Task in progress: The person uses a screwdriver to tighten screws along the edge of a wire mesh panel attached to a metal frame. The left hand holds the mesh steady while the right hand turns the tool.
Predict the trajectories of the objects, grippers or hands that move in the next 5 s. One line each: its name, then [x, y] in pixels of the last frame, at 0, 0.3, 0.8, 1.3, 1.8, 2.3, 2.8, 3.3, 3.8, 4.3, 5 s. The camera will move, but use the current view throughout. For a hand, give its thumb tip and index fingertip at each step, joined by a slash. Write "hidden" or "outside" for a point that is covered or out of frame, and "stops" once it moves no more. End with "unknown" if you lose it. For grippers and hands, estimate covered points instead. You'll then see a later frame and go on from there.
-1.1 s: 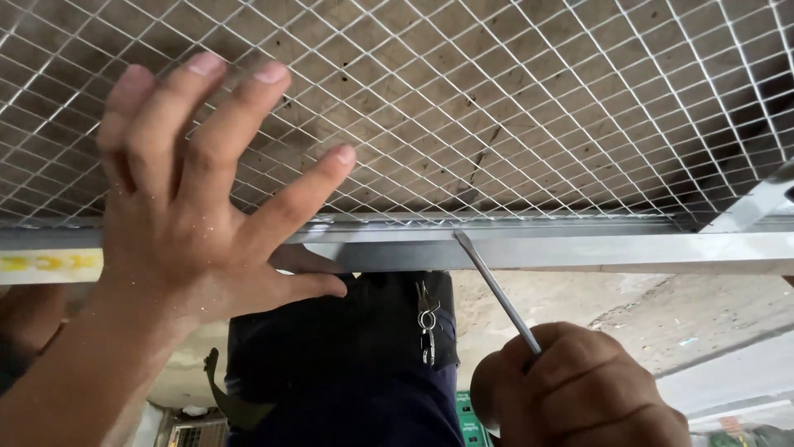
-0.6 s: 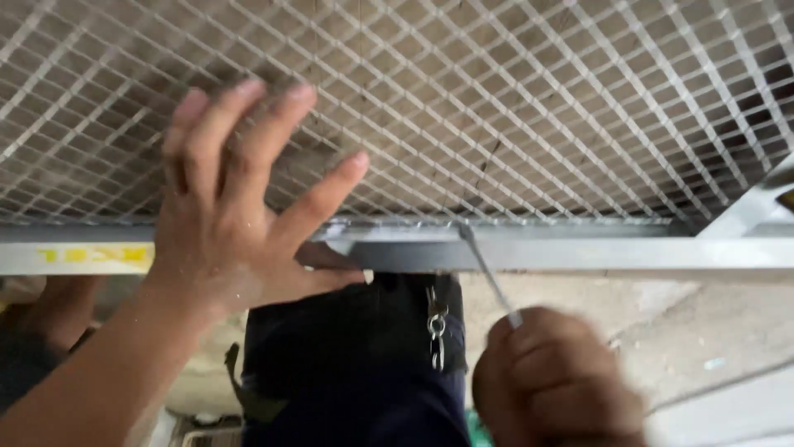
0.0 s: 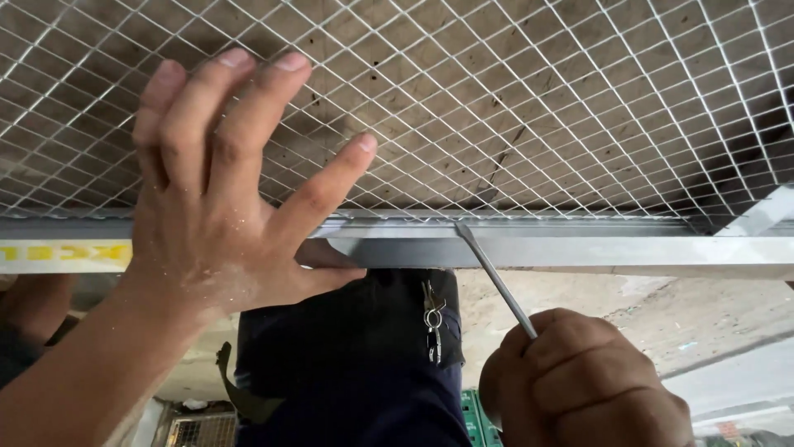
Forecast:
flathead screwdriver: [505, 293] [476, 289] [483, 291] [494, 299] [519, 289] [526, 331] [442, 292] [423, 269] [419, 279] [406, 267] [372, 268]
left hand: [385, 303]/[366, 134] [368, 299]/[361, 133] [374, 295]/[358, 130] [370, 301]/[358, 128] [373, 298]/[359, 128] [364, 316]/[355, 137] [346, 272]/[344, 118] [328, 270]/[340, 109] [321, 268]/[337, 105] [303, 272]/[332, 102] [334, 194]/[340, 109]
right hand: [498, 328]/[547, 431] [492, 370]/[517, 438] [483, 332]/[508, 427] [477, 368]/outside [505, 322]/outside [517, 383]/outside [453, 403]/outside [394, 335]/outside [421, 361]/outside [387, 307]/[397, 418] [351, 306]/[393, 438]

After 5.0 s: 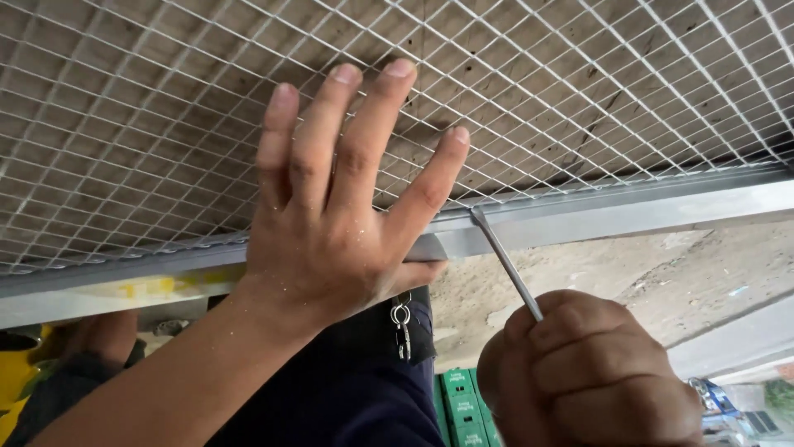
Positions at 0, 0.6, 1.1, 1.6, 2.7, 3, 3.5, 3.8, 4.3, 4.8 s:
flathead screwdriver: [514, 274] [491, 312] [474, 315] [458, 299] [403, 304] [431, 306] [477, 300] [459, 302] [455, 297] [495, 316]
left hand: [445, 207]/[460, 129] [258, 318]/[155, 192] [232, 316]/[128, 205] [275, 315]/[215, 176] [275, 320]/[226, 190] [287, 320]/[231, 186] [293, 307]/[229, 192] [290, 303]/[227, 192] [290, 302]/[222, 193] [283, 316]/[215, 195]
right hand: [494, 312]/[588, 431] [530, 392]/[571, 392] [525, 402]/[570, 419] [518, 380]/[504, 406] [401, 390]/outside [423, 404]/outside [491, 357]/[529, 428] [461, 363]/[494, 438] [446, 342]/[491, 446] [489, 349]/outside

